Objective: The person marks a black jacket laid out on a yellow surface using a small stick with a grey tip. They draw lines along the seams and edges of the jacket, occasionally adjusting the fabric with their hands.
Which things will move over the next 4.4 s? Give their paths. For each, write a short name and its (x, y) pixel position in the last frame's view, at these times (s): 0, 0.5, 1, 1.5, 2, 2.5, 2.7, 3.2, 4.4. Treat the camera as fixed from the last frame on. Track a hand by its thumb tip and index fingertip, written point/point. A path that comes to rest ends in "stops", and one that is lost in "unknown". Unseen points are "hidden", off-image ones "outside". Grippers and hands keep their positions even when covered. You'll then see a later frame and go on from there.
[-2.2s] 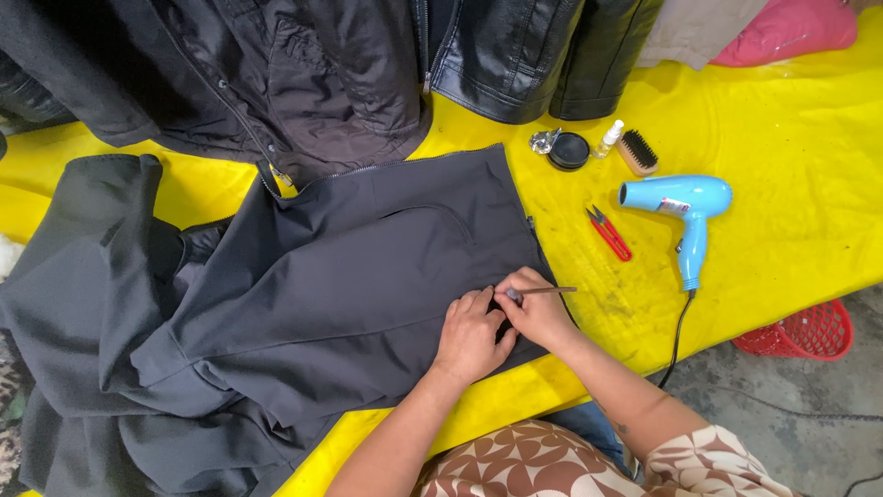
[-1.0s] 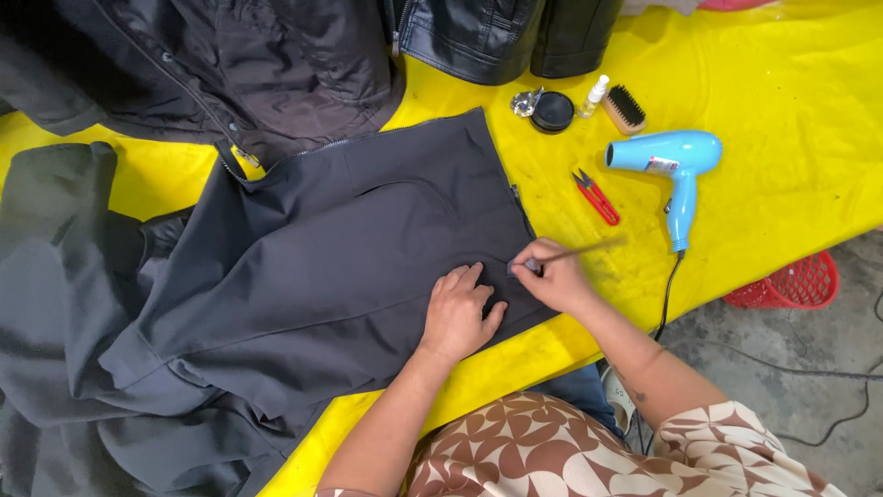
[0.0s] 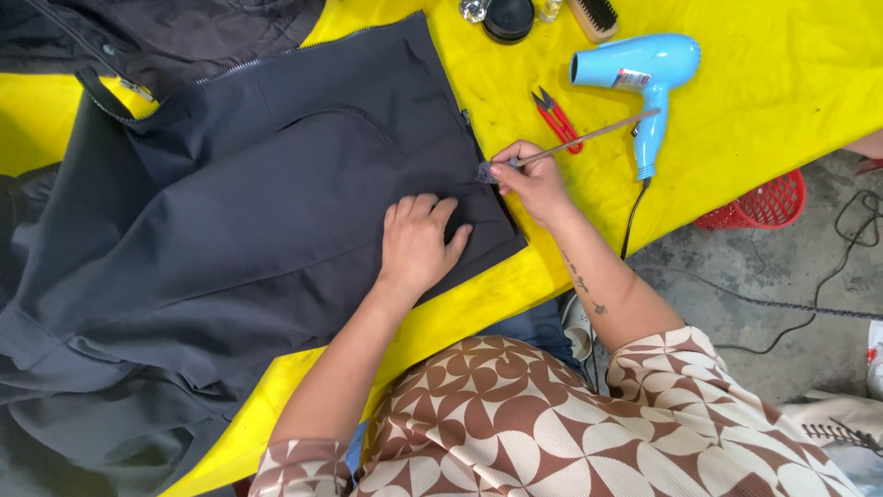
thin stick with a grey tip: (571, 142) (581, 193) (566, 159) (551, 152) (550, 146) (550, 160) (540, 181) (541, 188) (554, 170)
left hand: (463, 230)/(452, 208) (489, 229)/(463, 173) (487, 232)/(458, 172) stops
right hand: (489, 166)/(492, 161) (501, 195)/(505, 183) (485, 176)/(490, 158) (483, 177)/(484, 169) (481, 183)/(485, 185) (482, 180)/(485, 180) (473, 184)/(477, 180) stops

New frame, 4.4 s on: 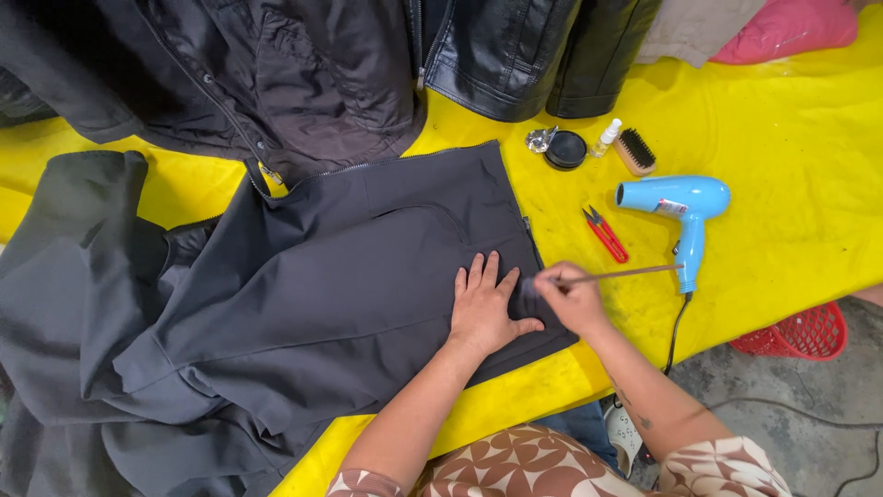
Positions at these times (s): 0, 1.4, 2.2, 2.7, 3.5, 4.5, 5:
thin stick with a grey tip: (604, 276) (595, 280) (596, 279) (594, 277) (586, 272) (581, 281) (580, 284)
right hand: (534, 277)/(534, 279) (532, 283)/(532, 287) (530, 275)/(528, 279) (526, 279)/(524, 285) (522, 275)/(520, 278) (521, 286)/(521, 288) (518, 285)/(519, 286)

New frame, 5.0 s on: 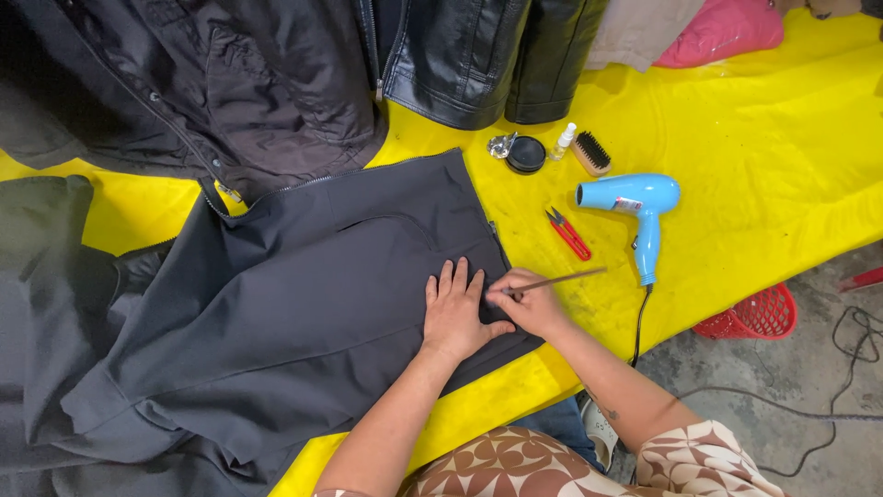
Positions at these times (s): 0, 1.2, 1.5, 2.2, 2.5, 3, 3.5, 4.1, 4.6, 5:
thin stick with a grey tip: (548, 282) (567, 261) (561, 283) (560, 255) (548, 279) (559, 278) (554, 332) (579, 311) (581, 323) (567, 368)
left hand: (515, 329)/(480, 274) (512, 330)/(485, 278) (512, 329)/(485, 277) (507, 331)/(484, 276) (339, 313)/(323, 290) (466, 405)/(457, 367) (465, 380)/(462, 355) (480, 394)/(472, 367) (485, 384)/(487, 370) (492, 422)/(490, 396)
right hand: (489, 287)/(490, 288) (503, 273)/(507, 267) (499, 278)/(504, 272) (497, 264)/(503, 264) (492, 276)/(498, 279) (498, 286)/(505, 289) (514, 305)/(512, 296) (517, 308)/(516, 300) (515, 339)/(510, 327) (500, 378)/(495, 370)

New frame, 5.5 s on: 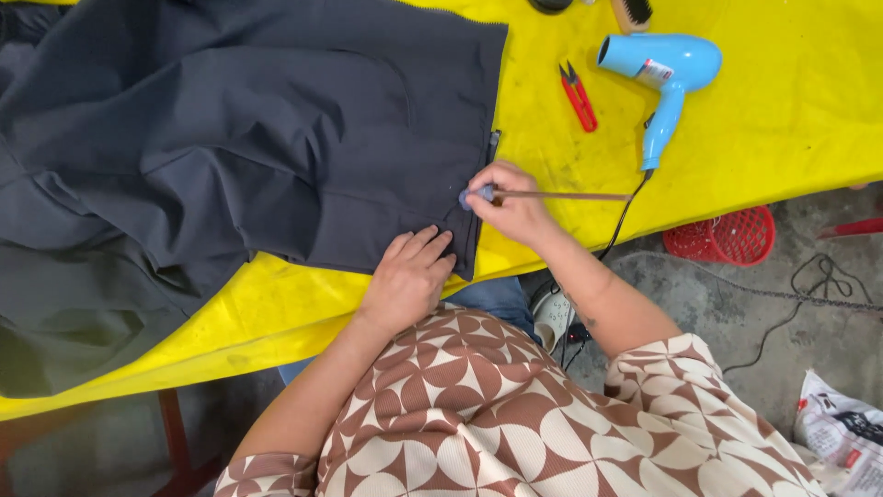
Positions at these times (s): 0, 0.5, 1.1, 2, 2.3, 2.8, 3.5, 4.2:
thin stick with a grey tip: (548, 195) (534, 219) (515, 247) (510, 231) (500, 255) (523, 238) (501, 210) (532, 221)
left hand: (451, 267)/(453, 258) (442, 276)/(445, 264) (432, 285)/(438, 275) (434, 289)/(434, 265) (428, 285)/(433, 257) (426, 282)/(433, 251) stops
right hand: (467, 202)/(471, 194) (456, 213)/(461, 196) (442, 234)/(444, 228) (445, 203)/(448, 199) (439, 234)/(441, 229) (444, 219)/(448, 212) (449, 201)/(455, 197) (459, 194)/(464, 187)

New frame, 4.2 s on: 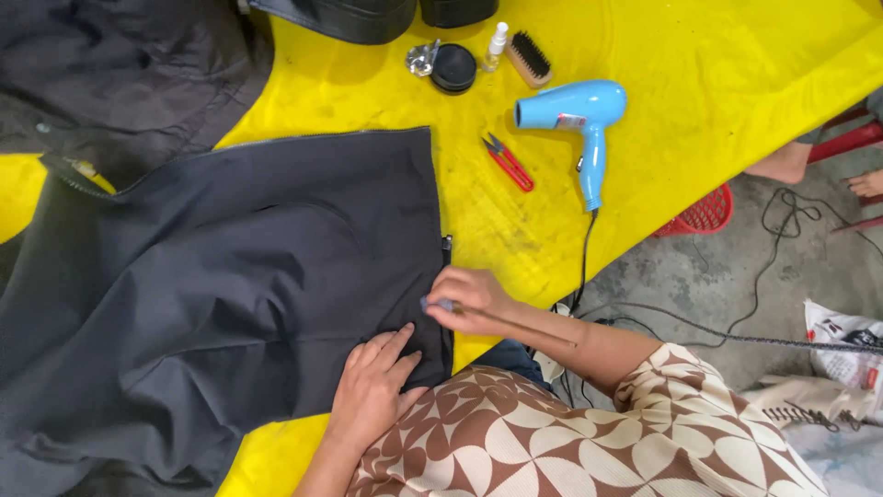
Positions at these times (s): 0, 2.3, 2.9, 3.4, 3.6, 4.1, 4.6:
thin stick with a grey tip: (499, 319) (436, 352) (436, 346) (431, 343) (432, 276) (449, 337) (503, 278)
left hand: (420, 387)/(418, 358) (439, 335)/(428, 326) (436, 333)/(430, 324) (434, 329)/(429, 320) (438, 305)/(423, 290) (429, 318)/(421, 297) (436, 320)/(428, 304)

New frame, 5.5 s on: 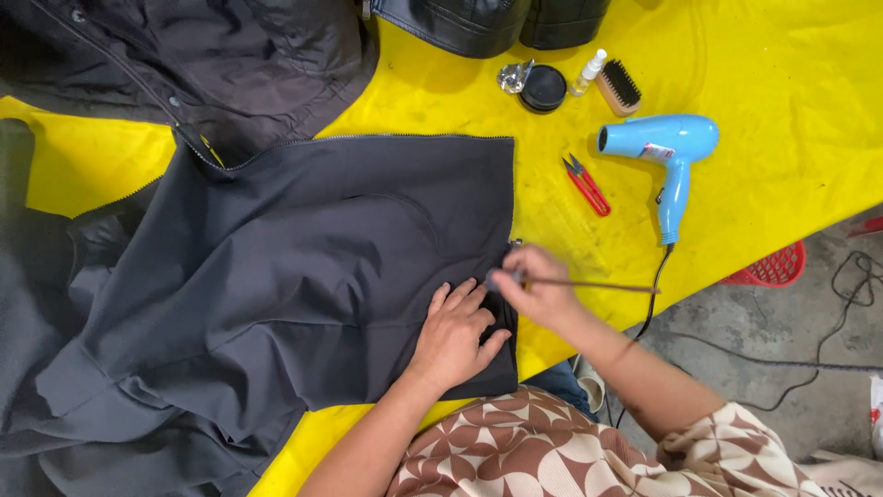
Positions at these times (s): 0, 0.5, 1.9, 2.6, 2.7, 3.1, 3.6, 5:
black zip-up fabric jacket: (189, 315) (189, 315) (198, 319) (201, 346) (218, 344) (244, 320) (264, 301) (222, 304)
thin stick with a grey tip: (574, 283) (562, 259) (553, 363) (650, 234) (744, 205) (656, 169) (582, 140) (609, 231)
left hand: (505, 333)/(491, 322) (506, 331)/(492, 323) (123, 405)/(88, 407) unknown
right hand: (495, 272)/(506, 267) (490, 261)/(505, 263) (519, 352)/(504, 336) (616, 216)/(621, 190) (697, 142)/(731, 134) unknown

